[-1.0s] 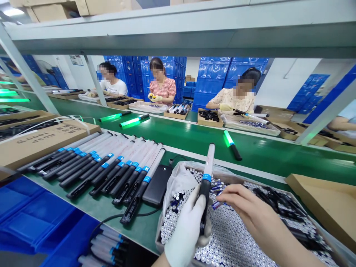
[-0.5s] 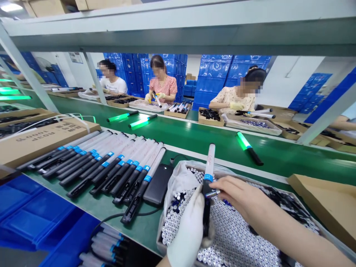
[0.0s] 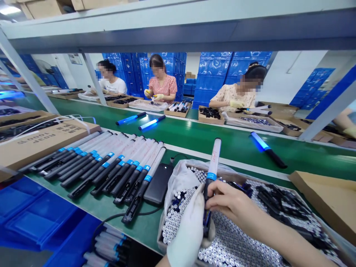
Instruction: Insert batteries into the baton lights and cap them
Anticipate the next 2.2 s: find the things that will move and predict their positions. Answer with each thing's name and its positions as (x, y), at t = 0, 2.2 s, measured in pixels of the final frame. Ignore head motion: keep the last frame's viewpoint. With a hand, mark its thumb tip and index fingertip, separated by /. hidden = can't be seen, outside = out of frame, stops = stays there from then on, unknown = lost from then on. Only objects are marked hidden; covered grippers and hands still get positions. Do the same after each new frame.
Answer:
right hand: (210, 203)/(205, 211) (220, 222)/(214, 222)

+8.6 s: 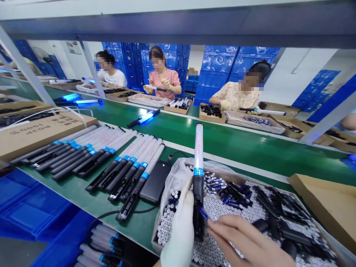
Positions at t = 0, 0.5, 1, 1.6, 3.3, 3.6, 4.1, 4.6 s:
baton light with black handle: (199, 175) hidden hidden (206, 182) (208, 182) (209, 179) (212, 180) (213, 180)
blue battery: hidden hidden hidden hidden hidden hidden (216, 208) (207, 211)
right hand: (226, 229)/(215, 222) (207, 227)/(198, 230) (220, 191)/(216, 192) (212, 183)/(208, 183) (215, 190)/(209, 185) (217, 188)/(210, 186) (222, 198)/(214, 193) (215, 208)/(210, 205)

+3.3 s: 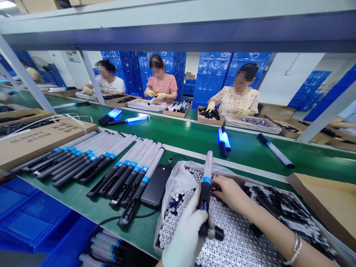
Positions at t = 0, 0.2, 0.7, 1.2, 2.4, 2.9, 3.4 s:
baton light with black handle: (206, 183) (207, 181) (210, 182) (211, 181) (204, 174) (204, 172) (204, 170)
blue battery: hidden hidden (214, 208) (207, 213) hidden hidden hidden
black battery cover: (218, 233) (218, 233) (218, 233) (218, 233) (224, 221) (215, 213) (205, 216)
left hand: (208, 212)/(200, 188) (210, 203)/(199, 187) (201, 193)/(204, 188) (200, 195)/(206, 188) (205, 199)/(197, 182) unknown
right hand: (215, 191)/(208, 187) (216, 189)/(209, 188) (220, 198)/(212, 194) (214, 208)/(209, 206) (227, 226)/(215, 204) (221, 204)/(219, 202) (211, 208)/(209, 208)

